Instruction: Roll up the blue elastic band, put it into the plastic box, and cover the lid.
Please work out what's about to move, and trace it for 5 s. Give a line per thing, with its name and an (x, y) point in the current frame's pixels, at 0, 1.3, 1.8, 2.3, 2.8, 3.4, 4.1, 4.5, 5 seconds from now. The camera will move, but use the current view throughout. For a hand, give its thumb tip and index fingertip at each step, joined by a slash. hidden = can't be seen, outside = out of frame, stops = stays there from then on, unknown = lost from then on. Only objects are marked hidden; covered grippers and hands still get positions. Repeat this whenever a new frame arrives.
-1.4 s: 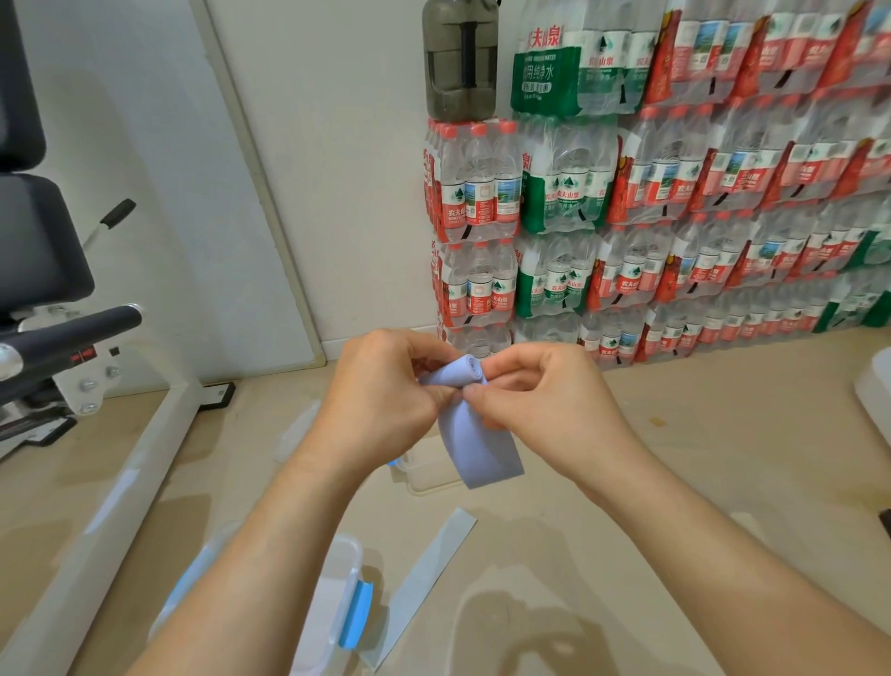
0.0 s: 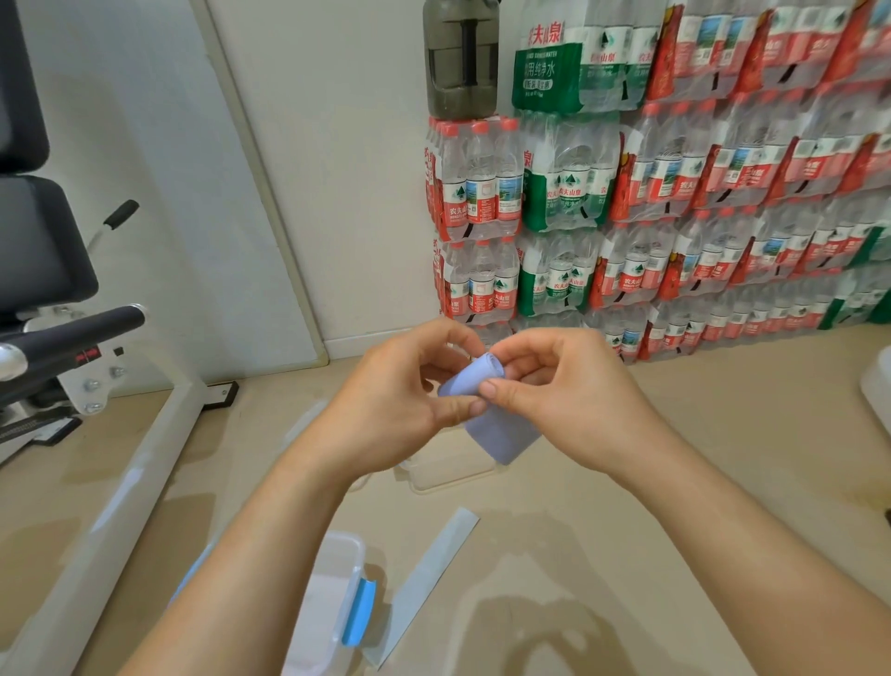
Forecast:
blue elastic band: (493, 413) (510, 411) (512, 424) (518, 439) (512, 382) (509, 365) (515, 361) (499, 361) (490, 350)
left hand: (485, 407)/(489, 361) (511, 457)/(541, 342) (511, 458)/(518, 363) (490, 473)/(522, 382) (495, 372)/(505, 352) (487, 338)/(459, 338) (499, 392)/(512, 349) (501, 363)/(508, 362) (486, 348)/(467, 320)
right hand: (477, 384)/(483, 366) (505, 379)/(487, 389) (518, 403)/(499, 358) (512, 424)/(500, 369) (504, 354)/(517, 315) (520, 338)/(516, 323) (527, 353)/(519, 328) (530, 355)/(509, 351) (494, 369)/(509, 310)

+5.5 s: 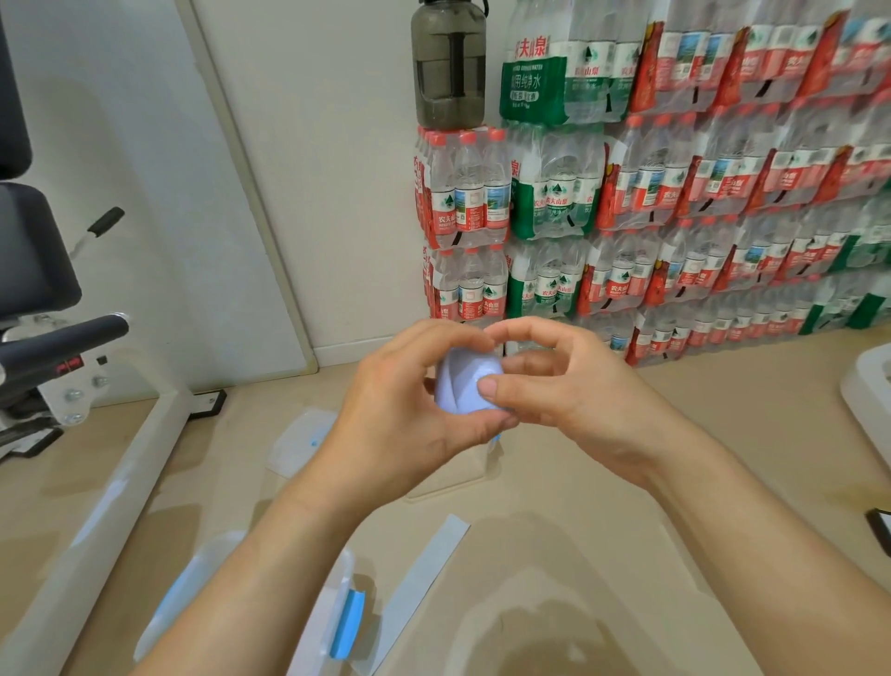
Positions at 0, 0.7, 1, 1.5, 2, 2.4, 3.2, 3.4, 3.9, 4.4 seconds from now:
blue elastic band: (468, 382) (475, 345) (474, 357) (462, 371) (441, 371) (460, 376) (467, 381) (477, 384) (478, 428) (508, 400)
left hand: (518, 412)/(499, 347) (486, 361)/(462, 359) (456, 350)/(464, 364) (459, 394)/(485, 382) (440, 394)/(461, 369) (472, 391)/(448, 386) (467, 372)/(484, 349) (492, 394)/(486, 354) (500, 446)/(462, 379) (516, 456)/(550, 367)
right hand: (475, 393)/(473, 344) (489, 373)/(483, 328) (505, 377)/(492, 335) (500, 406)/(481, 352) (472, 405)/(456, 360) (476, 396)/(478, 344) (480, 402)/(471, 347) (485, 398)/(466, 358) (482, 427)/(472, 407) (514, 376)/(495, 372)

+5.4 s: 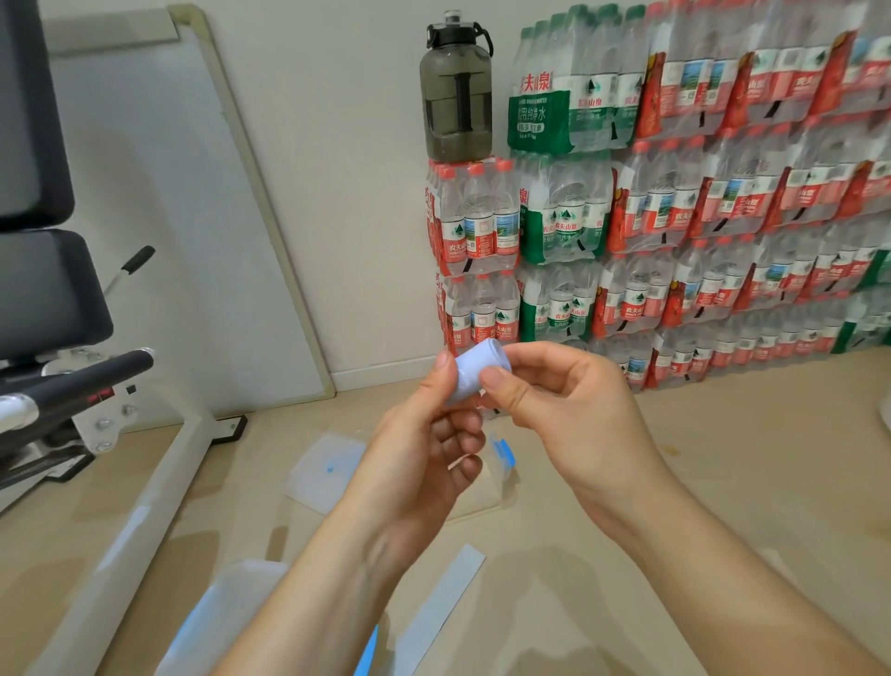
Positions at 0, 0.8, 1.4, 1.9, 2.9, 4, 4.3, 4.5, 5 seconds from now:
blue elastic band: (477, 368) (544, 409) (390, 434) (364, 541) (360, 553) (288, 625) stops
frosted plastic box with blue latches: (251, 627) (251, 627) (251, 627) (251, 627) (329, 571) (347, 560) stops
left hand: (461, 357)/(497, 398) (545, 417)/(603, 372) (388, 450)/(381, 421) (330, 624)/(330, 612) (258, 621)/(256, 588) (261, 616)/(233, 586) (262, 613)/(235, 586) (260, 617)/(247, 584) (261, 611)/(248, 581)
right hand: (482, 374)/(480, 357) (556, 396)/(562, 381) (398, 451)/(392, 439) (363, 546)/(367, 547) (360, 557)/(360, 541) (296, 610)/(285, 614) (318, 621)/(293, 615) (311, 621)/(290, 620) (293, 613)/(285, 621)

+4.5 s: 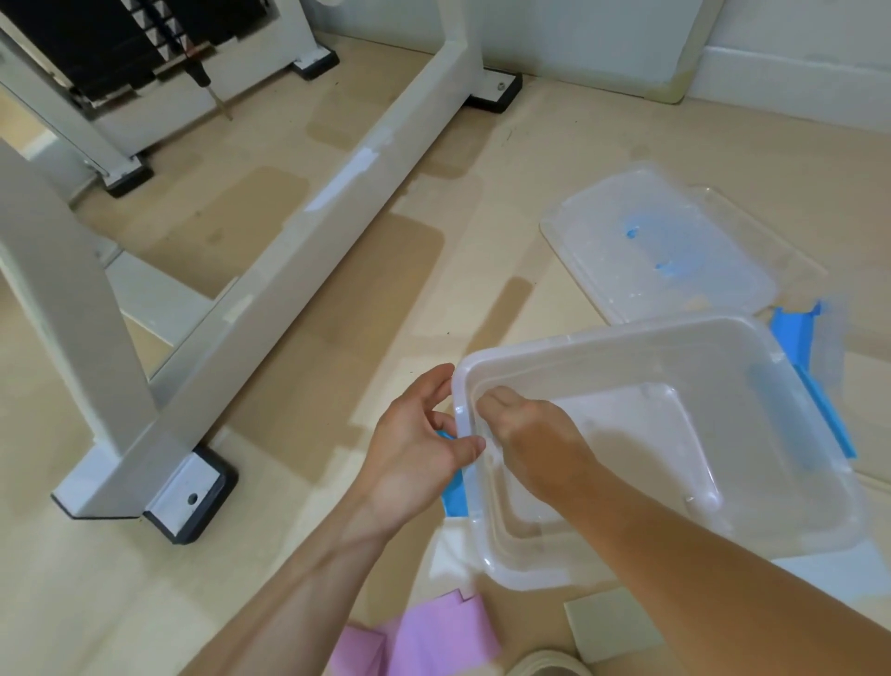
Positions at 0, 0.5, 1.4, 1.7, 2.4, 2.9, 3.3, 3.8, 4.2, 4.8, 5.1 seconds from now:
blue elastic band: (494, 429) (494, 425) (500, 411) (500, 411) (500, 411) (500, 411) hidden hidden hidden hidden hidden
frosted plastic box with blue latches: (654, 446) (653, 444) (611, 463) (611, 463) (611, 463) (611, 463) (611, 463) (611, 463) (611, 463) (587, 466) (566, 455)
frosted lid with blue handle: (656, 251) (656, 251) (656, 251) (656, 251) (741, 61) outside (716, 286) (587, 438) (595, 432) (580, 425) (560, 416)
left hand: (478, 442)/(472, 371) (482, 434)/(476, 367) (496, 260)/(519, 251) (622, 260)/(620, 274) (743, 60)/(732, 63) unknown
right hand: (530, 459)/(505, 441) (511, 433)/(499, 439) (667, 311)/(648, 321) (758, 228)/(758, 243) (880, 204)/outside unknown

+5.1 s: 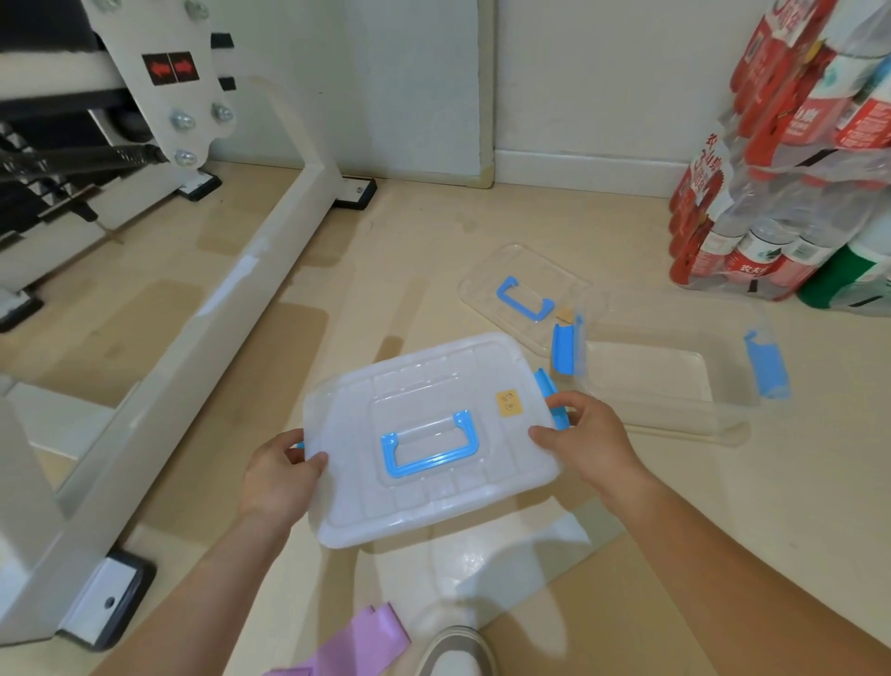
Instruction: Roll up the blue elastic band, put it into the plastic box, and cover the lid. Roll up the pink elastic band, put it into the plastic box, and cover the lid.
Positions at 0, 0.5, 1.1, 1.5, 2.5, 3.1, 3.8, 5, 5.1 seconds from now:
frosted plastic box with blue latches: (434, 466) (430, 463) (429, 460) (424, 454) (433, 496) stops
frosted lid with blue handle: (429, 438) (421, 436) (418, 433) (406, 432) hidden hidden hidden hidden hidden
pink elastic band: (355, 645) (355, 645) (355, 645) (355, 645) (355, 645) outside (615, 544) hidden hidden
left hand: (319, 452)/(316, 430) (320, 454)/(317, 468) (313, 474)/(304, 459) (307, 461)/(296, 439) outside (414, 658)/(400, 616) (551, 527)/(587, 578) unknown
right hand: (528, 431)/(540, 401) (529, 428)/(529, 416) (531, 421)/(543, 387) (524, 431)/(536, 376) outside/(829, 664) (553, 635)/(524, 579) outside unknown

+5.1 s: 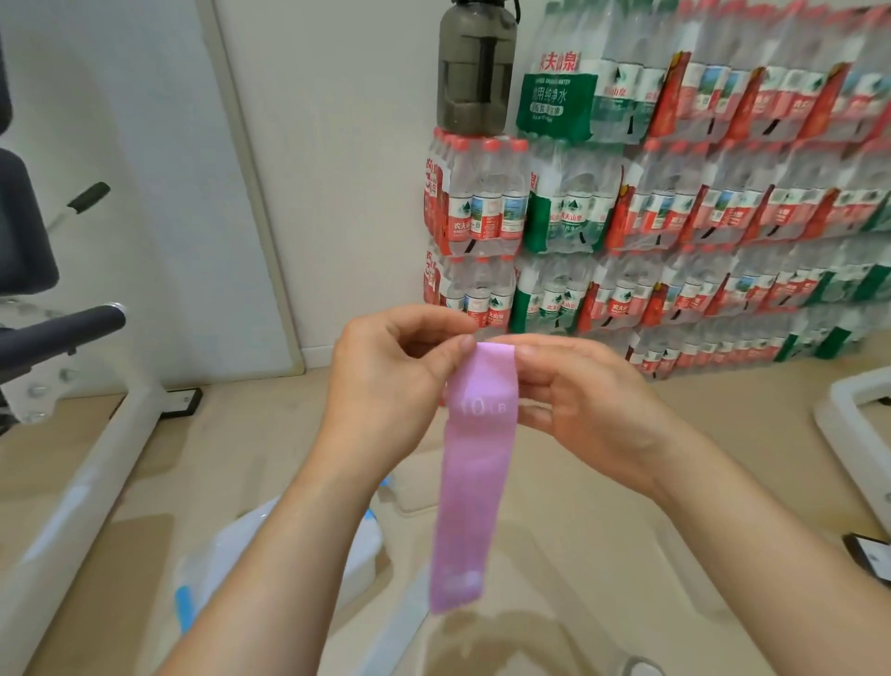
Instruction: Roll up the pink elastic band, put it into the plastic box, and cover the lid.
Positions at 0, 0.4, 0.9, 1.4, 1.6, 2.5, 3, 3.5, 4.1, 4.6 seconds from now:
pink elastic band: (475, 474) (527, 401) (573, 387) (529, 409) (514, 443) (495, 483) (492, 469) (507, 489) (503, 462) (514, 483)
left hand: (473, 338)/(481, 328) (559, 432)/(553, 387) (487, 455)/(498, 469) (486, 334)/(508, 342) (481, 353)/(490, 350) (486, 381)/(510, 376) (482, 378)/(514, 372) (477, 380)/(490, 370) (480, 380)/(489, 376) (504, 381)/(496, 364)
right hand: (508, 355)/(478, 357) (561, 301)/(541, 299) (651, 284)/(639, 279) (518, 349)/(499, 348) (502, 359)/(483, 362) (515, 378)/(496, 365) (496, 377)/(495, 371) (503, 374)/(490, 370) (507, 379)/(500, 374) (509, 385)/(505, 373)

